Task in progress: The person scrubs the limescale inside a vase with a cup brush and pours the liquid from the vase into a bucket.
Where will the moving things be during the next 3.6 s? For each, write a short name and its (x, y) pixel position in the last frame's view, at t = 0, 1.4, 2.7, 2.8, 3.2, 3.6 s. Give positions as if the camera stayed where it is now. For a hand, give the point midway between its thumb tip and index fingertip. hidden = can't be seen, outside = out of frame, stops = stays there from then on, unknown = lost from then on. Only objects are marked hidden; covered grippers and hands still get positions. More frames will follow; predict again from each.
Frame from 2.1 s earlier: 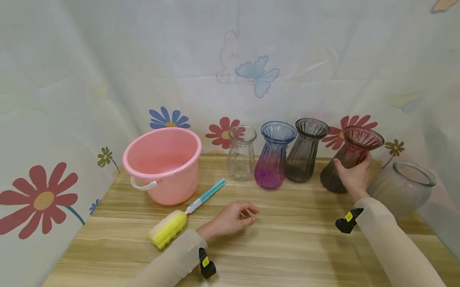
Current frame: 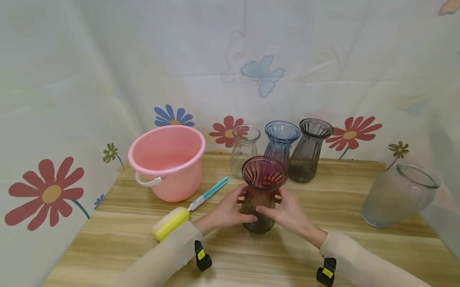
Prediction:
yellow sponge cup brush with teal handle: (190, 210) (191, 209) (191, 207) (193, 204) (202, 172) hidden
left hand: (259, 198) (226, 184) (234, 168) (232, 162) (222, 117) unknown

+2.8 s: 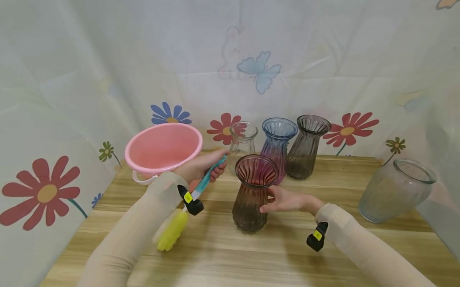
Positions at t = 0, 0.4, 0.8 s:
yellow sponge cup brush with teal handle: (190, 202) (199, 170) hidden
left hand: (229, 159) (219, 113) unknown

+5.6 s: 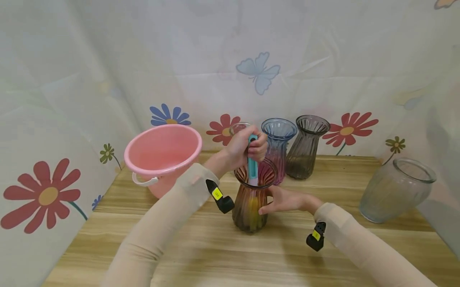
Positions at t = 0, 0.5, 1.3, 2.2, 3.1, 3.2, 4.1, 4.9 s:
red and smoky ribbed glass vase: (252, 196) (252, 196) (254, 195) (255, 187) stops
yellow sponge cup brush with teal handle: (253, 184) (253, 186) (254, 185) (256, 175) (253, 154) (253, 155) (255, 176) (255, 174)
left hand: (258, 140) (258, 145) (261, 143) (263, 136) (252, 106) (252, 108) (259, 138) (259, 132)
right hand: (259, 198) (260, 200) (262, 201) (261, 190) stops

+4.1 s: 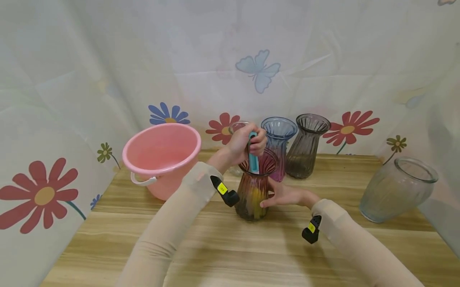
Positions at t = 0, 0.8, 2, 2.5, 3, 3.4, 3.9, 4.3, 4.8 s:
yellow sponge cup brush with teal handle: (254, 176) (254, 174) (256, 176) (255, 177) (255, 176) (251, 157) (253, 163) (254, 177) (254, 178)
left hand: (258, 138) (258, 131) (261, 134) (261, 139) (260, 136) (251, 110) (254, 117) (260, 139) (259, 139)

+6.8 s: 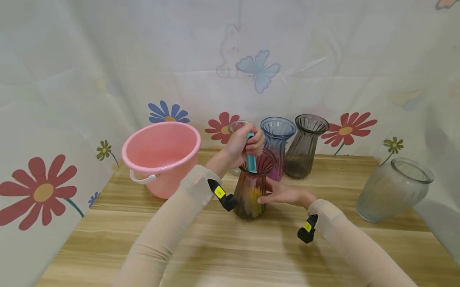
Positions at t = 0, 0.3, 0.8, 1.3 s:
yellow sponge cup brush with teal handle: (252, 176) (253, 171) (249, 152) (241, 141)
left hand: (256, 138) (257, 129) (246, 103) (228, 91)

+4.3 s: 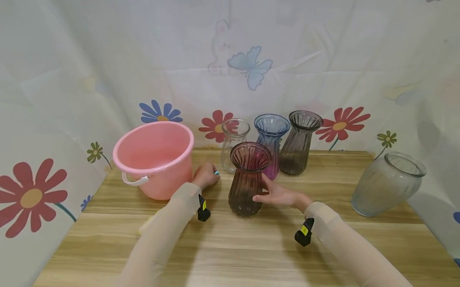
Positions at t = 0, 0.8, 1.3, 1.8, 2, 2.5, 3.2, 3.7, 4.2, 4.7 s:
red and smoky ribbed glass vase: (247, 180) (247, 180) (247, 180) (247, 180) (246, 180) (237, 175) (210, 143) (210, 134) (209, 129) (209, 137)
left hand: (220, 175) (229, 165) (172, 138) (121, 142) (121, 145) stops

